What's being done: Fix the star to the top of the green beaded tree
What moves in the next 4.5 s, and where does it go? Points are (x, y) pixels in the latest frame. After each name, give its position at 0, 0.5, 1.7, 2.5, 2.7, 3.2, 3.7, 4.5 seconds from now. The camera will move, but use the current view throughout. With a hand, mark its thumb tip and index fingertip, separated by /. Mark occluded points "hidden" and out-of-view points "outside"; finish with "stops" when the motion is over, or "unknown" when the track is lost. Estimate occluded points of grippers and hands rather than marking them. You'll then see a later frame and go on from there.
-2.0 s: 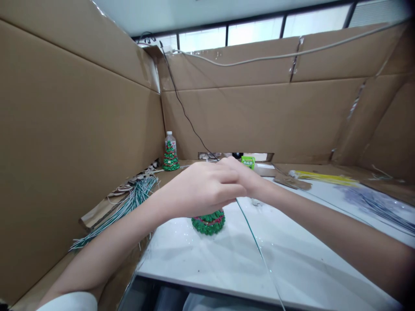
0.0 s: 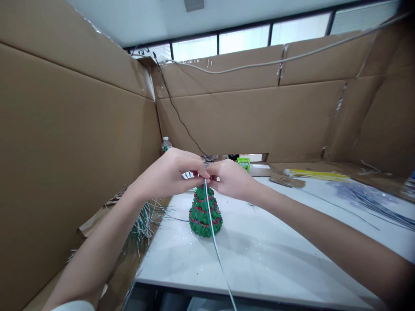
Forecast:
green beaded tree: (205, 212) (205, 211) (204, 210) (204, 207) (204, 207) (203, 204) stops
thin green and white wire: (215, 242) (207, 242) (209, 235) (194, 232) (208, 226) (193, 215) (176, 209) (171, 205)
left hand: (206, 178)/(209, 183) (207, 178)/(209, 183) (201, 170)/(203, 172) (200, 169)/(196, 171) (201, 169)/(197, 170) (194, 176)/(201, 156) (197, 191)/(202, 184) (198, 191)/(202, 182)

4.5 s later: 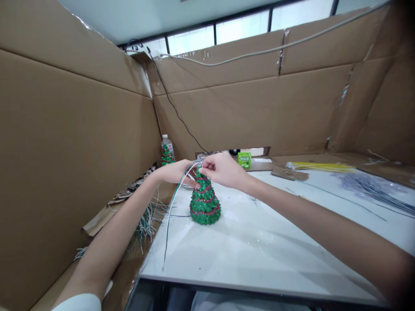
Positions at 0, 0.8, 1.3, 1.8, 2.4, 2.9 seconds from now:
thin green and white wire: (171, 203) (159, 190) (214, 216) (186, 203) (184, 216) (207, 209)
left hand: (199, 188)/(202, 179) (200, 188)/(204, 178) (199, 188)/(206, 178) (200, 188)/(204, 179) (199, 188)/(203, 180) (208, 184)/(211, 188)
right hand: (204, 170)/(207, 175) (204, 173)/(208, 178) (202, 173)/(199, 175) (201, 176)/(200, 172) (203, 180)/(205, 180) (203, 178)/(205, 178)

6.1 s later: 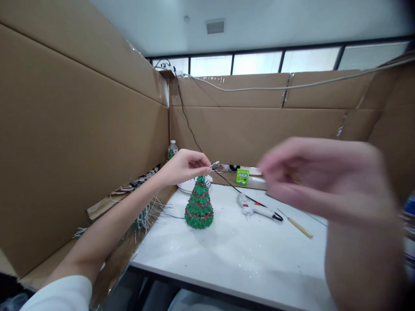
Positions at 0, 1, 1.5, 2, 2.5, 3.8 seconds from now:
green beaded tree: (199, 205) (199, 205) (196, 200) (196, 196) stops
clear beaded star: hidden (203, 171) (198, 165) (196, 159) hidden hidden
thin green and white wire: (215, 165) (208, 161) (200, 158) (197, 163) (209, 219) (210, 217)
left hand: (212, 170)/(210, 172) (204, 173)/(206, 176) (203, 168)/(202, 172) (199, 162)/(199, 167) (197, 161)/(199, 164) (195, 159)/(197, 163)
right hand: (248, 184)/(244, 156) (217, 158)/(211, 157) (204, 149)/(196, 150) (199, 152)/(196, 150) (195, 159)/(195, 158) (197, 161)/(193, 162)

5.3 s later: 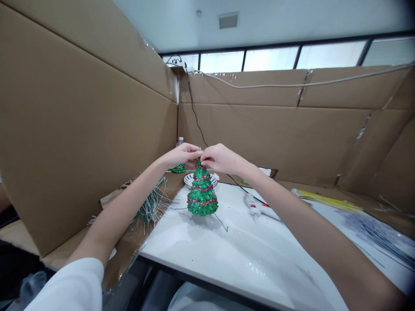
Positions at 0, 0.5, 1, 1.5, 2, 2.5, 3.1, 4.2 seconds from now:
clear beaded star: (200, 153) (200, 153) (201, 153) (204, 158) (206, 161) stops
thin green and white wire: (219, 220) (220, 223) (220, 221) (224, 223) stops
left hand: (205, 155)/(203, 161) (205, 155)/(204, 162) (204, 155)/(203, 161) (206, 159)/(206, 165) (208, 163)/(208, 168) stops
right hand: (206, 165)/(205, 169) (207, 164)/(209, 170) (205, 164)/(205, 170) (206, 167)/(205, 172) (208, 170)/(205, 173) (209, 171)/(205, 174) (213, 177)/(203, 176) (209, 178)/(202, 177)

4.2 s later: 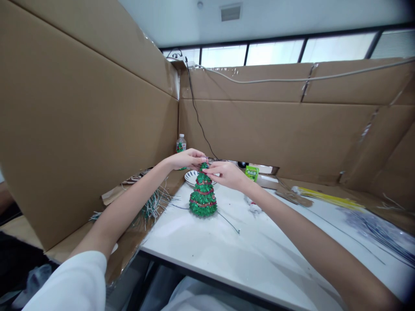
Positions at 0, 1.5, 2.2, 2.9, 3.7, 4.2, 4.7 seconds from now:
white hot glue gun: (253, 205) (259, 203) (242, 194) (232, 190) stops
right hand: (210, 175)/(202, 174) (273, 214)/(264, 205) (254, 187)/(245, 185) (242, 185)/(239, 185) (244, 180)/(243, 185) stops

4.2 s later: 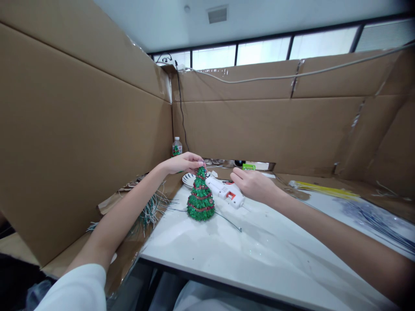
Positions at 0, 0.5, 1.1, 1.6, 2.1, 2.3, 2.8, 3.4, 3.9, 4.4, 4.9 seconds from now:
white hot glue gun: (226, 192) (228, 192) (230, 193) (231, 192) (240, 194) (249, 198) (256, 200) (257, 201) (256, 197) (241, 189) (230, 186)
left hand: (206, 165)/(206, 169) (206, 165)/(207, 169) (206, 166)/(208, 170) (206, 166)/(207, 170) (205, 170)/(207, 171) (205, 174)/(207, 170) (206, 176)/(207, 171) (207, 178)/(208, 171) (207, 173)/(209, 171) (208, 165)/(210, 170) (209, 164)/(210, 171)
right hand: (240, 178)/(239, 183) (241, 178)/(239, 183) (241, 180)/(240, 184) (244, 180)/(242, 184) (251, 187)/(248, 188) (260, 191)/(255, 191) (264, 197)/(259, 194) (266, 198)/(260, 195) (260, 198)/(255, 194) (245, 189)/(245, 187) (236, 183)/(235, 180)

